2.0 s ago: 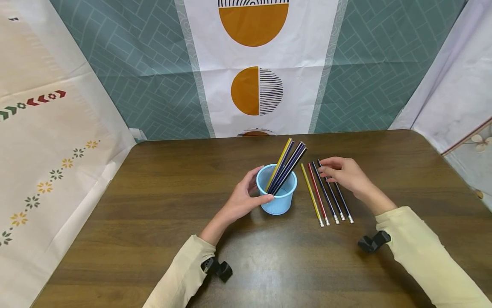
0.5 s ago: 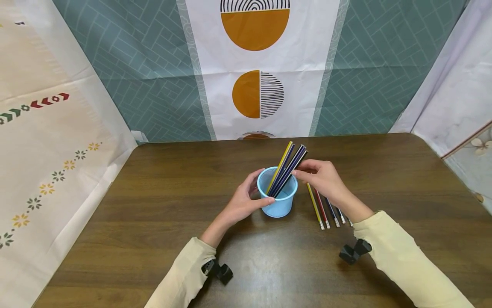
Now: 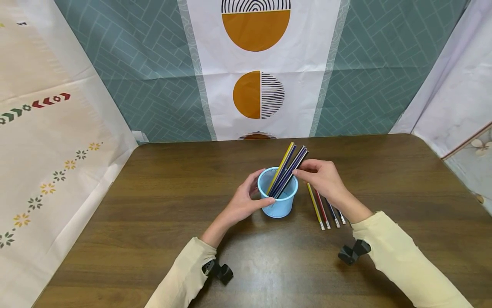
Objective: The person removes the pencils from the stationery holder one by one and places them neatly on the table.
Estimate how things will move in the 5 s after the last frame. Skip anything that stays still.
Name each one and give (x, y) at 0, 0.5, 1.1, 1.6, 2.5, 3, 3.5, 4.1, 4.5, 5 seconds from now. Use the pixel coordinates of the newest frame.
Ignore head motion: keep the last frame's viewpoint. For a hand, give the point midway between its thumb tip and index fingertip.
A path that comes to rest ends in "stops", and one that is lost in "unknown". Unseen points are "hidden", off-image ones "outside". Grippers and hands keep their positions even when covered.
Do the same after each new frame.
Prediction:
black pencil with pale stripes: (291, 175) (294, 173) (298, 170) (301, 167) (311, 154) (317, 153) (320, 159) (323, 165) (327, 168) (331, 171)
right hand: (292, 171) (295, 169) (298, 167) (300, 161) (313, 141) (318, 137) (318, 142) (318, 146) (320, 148) (323, 149)

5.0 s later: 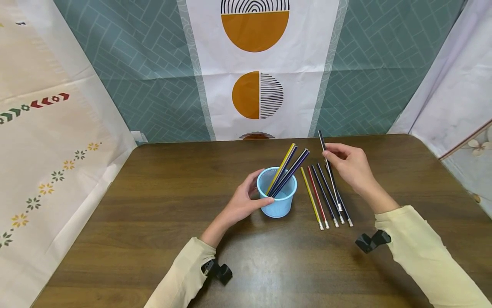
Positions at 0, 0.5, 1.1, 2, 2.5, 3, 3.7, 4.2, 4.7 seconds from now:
black pencil with pale stripes: (330, 171) (335, 174) (339, 186) (349, 194) (351, 194) (349, 196) (347, 198) (350, 203) (350, 203)
right hand: (322, 149) (325, 154) (330, 164) (338, 172) (339, 175) (338, 177) (337, 178) (338, 177) (334, 174)

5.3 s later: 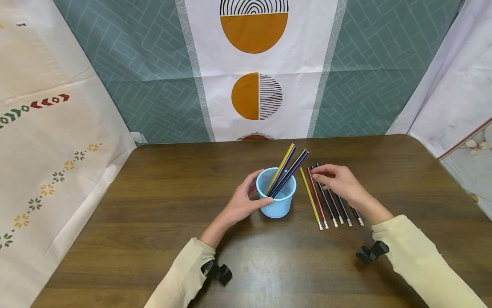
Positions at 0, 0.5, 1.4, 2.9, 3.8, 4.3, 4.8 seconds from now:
purple pencil with white stripes: (291, 175) (291, 175) (291, 173) (298, 172) (303, 165) (307, 155) (314, 152)
right hand: (311, 174) (296, 173) (291, 170) (297, 171) (303, 158) (306, 147) (313, 141)

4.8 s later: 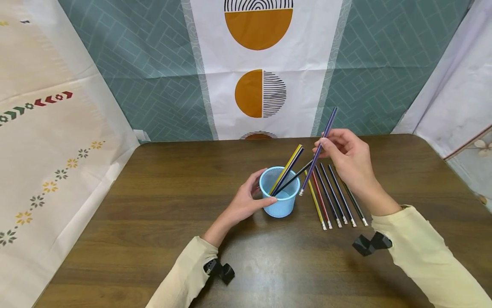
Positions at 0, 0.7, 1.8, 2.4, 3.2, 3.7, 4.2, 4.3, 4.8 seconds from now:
purple pencil with white stripes: (318, 151) (329, 159) (336, 177) (344, 178) (357, 185) (360, 190) (358, 192) stops
right hand: (318, 140) (323, 146) (326, 158) (335, 161) (346, 167) (348, 173) stops

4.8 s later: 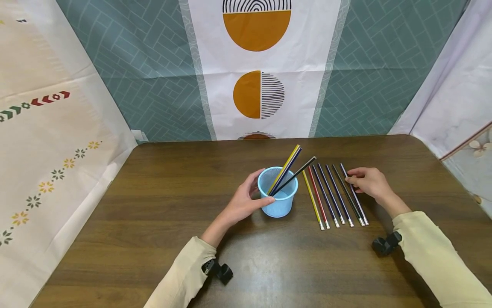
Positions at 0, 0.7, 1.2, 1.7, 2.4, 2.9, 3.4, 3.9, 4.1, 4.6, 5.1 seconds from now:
purple pencil with white stripes: (354, 194) (347, 175) stops
black pencil with white lettering: (294, 176) (294, 176) (294, 176) (294, 176) (294, 176) (294, 176) (294, 177) (296, 174) (297, 173) (300, 169) (301, 162)
right hand: (344, 177) (341, 171) (326, 171) (310, 174) (295, 173) (292, 175) (293, 174) (294, 171) (295, 171) (296, 167) (298, 153)

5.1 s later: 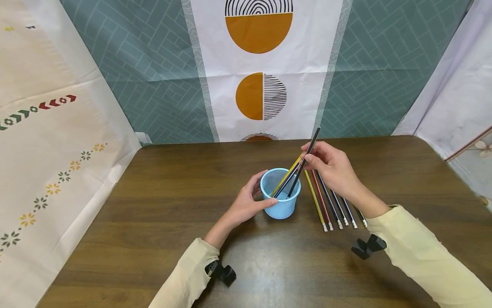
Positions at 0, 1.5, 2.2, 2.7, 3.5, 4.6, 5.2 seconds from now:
black pencil with white lettering: (304, 163) (324, 158) (331, 171) (339, 174) (360, 186) (370, 195) (369, 195)
right hand: (300, 154) (319, 143) (322, 151) (330, 155) (348, 168) (358, 178) (357, 178)

